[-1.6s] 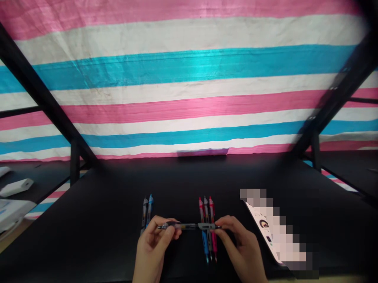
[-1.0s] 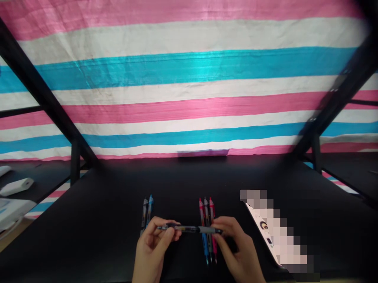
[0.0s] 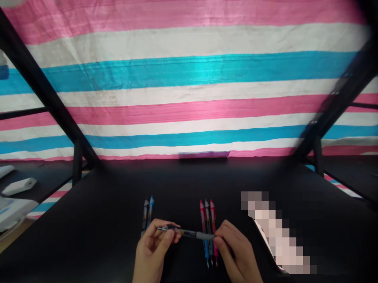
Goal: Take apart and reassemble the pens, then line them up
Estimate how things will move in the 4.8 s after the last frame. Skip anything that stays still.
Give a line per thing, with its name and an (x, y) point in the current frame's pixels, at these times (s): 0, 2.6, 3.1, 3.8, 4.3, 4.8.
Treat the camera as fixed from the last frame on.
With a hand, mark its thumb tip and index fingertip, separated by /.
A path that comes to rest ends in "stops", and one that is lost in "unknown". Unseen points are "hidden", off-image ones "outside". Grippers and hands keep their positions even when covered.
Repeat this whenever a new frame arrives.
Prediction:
black pen with gray grip: (189, 233) (141, 225) (144, 228) (151, 222) stops
red pen with blue grip: (204, 231) (204, 231) (204, 231) (204, 233) (185, 252) (175, 254)
left hand: (174, 228)/(173, 226) (157, 193)/(154, 185) (159, 203)/(161, 192) (193, 239)/(210, 231) (188, 232)/(197, 235) (168, 249)/(180, 250)

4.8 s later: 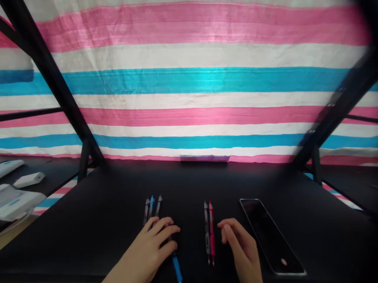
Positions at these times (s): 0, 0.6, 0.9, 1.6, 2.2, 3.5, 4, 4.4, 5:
red pen with blue grip: (173, 252) (191, 227) (192, 228) (192, 226) (191, 228) (190, 225) (190, 225) stops
left hand: (167, 245)/(179, 248) (188, 225)/(194, 222) (184, 223)/(190, 230) (178, 226)/(176, 220) (180, 226)/(177, 222) (178, 225)/(175, 221) (176, 224)/(174, 220) (169, 222)/(168, 220) (171, 222)/(171, 222)
right hand: (225, 223)/(217, 231) (210, 230)/(206, 239) (214, 229)/(208, 237) (210, 231)/(207, 235) (215, 227)/(213, 247) (214, 225)/(212, 234) (213, 228)/(212, 233) (232, 226)/(229, 226) (232, 226)/(230, 227)

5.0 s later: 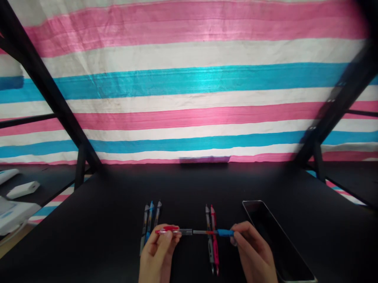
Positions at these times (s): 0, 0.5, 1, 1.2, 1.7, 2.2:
red pen with blue grip: (195, 232) (192, 235) (191, 234) (191, 234) (190, 235) (189, 239)
right hand: (236, 232)/(234, 232) (218, 239)/(218, 241) (217, 239)/(214, 230) (217, 236)/(214, 242) (214, 240)/(213, 238) (216, 240)/(220, 264)

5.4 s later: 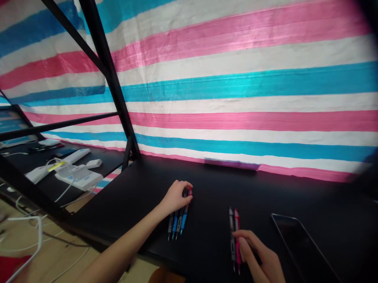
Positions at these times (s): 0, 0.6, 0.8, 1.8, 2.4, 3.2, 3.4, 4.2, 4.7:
black pen with gray grip: (232, 238) (231, 236) (228, 237) (216, 228) (215, 225) (215, 228) (215, 226) (217, 225) (219, 225)
left hand: (191, 197)/(193, 190) (224, 234)/(238, 234) (228, 236)/(234, 238) (212, 222)/(220, 231) (202, 217)/(200, 209) (202, 219)/(199, 216) (202, 220)/(200, 216) (201, 217)/(199, 215) (197, 217)/(194, 215)
right hand: (240, 238)/(234, 241) (261, 231)/(250, 236) (262, 231)/(250, 236) (242, 235)/(238, 251) (241, 236)/(234, 238) (242, 231)/(242, 247) (244, 230)/(241, 243) (247, 233)/(243, 236) (267, 238)/(264, 236)

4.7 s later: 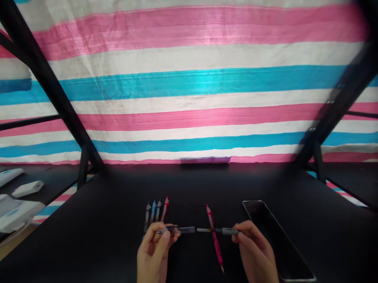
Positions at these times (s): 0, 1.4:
left hand: (170, 230)/(167, 228) (178, 231)/(175, 228)
right hand: (239, 232)/(237, 230) (221, 233)/(218, 248)

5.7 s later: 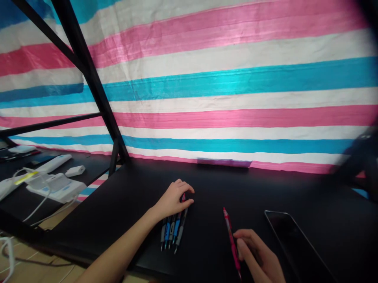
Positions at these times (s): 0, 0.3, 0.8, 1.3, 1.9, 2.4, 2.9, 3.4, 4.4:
black pen with gray grip: (183, 221) (198, 212) stops
red pen with pink grip: (232, 241) (232, 240) (216, 234) (217, 228) (212, 233) (212, 232) (212, 233) (217, 232) (217, 236)
left hand: (193, 203)/(196, 197) (230, 242)/(240, 238) (213, 233)/(218, 234) (208, 230)/(202, 209) (199, 231)/(196, 228) (199, 231)/(196, 227) (199, 232)/(195, 227) (192, 229)/(190, 227) (198, 231)/(194, 231)

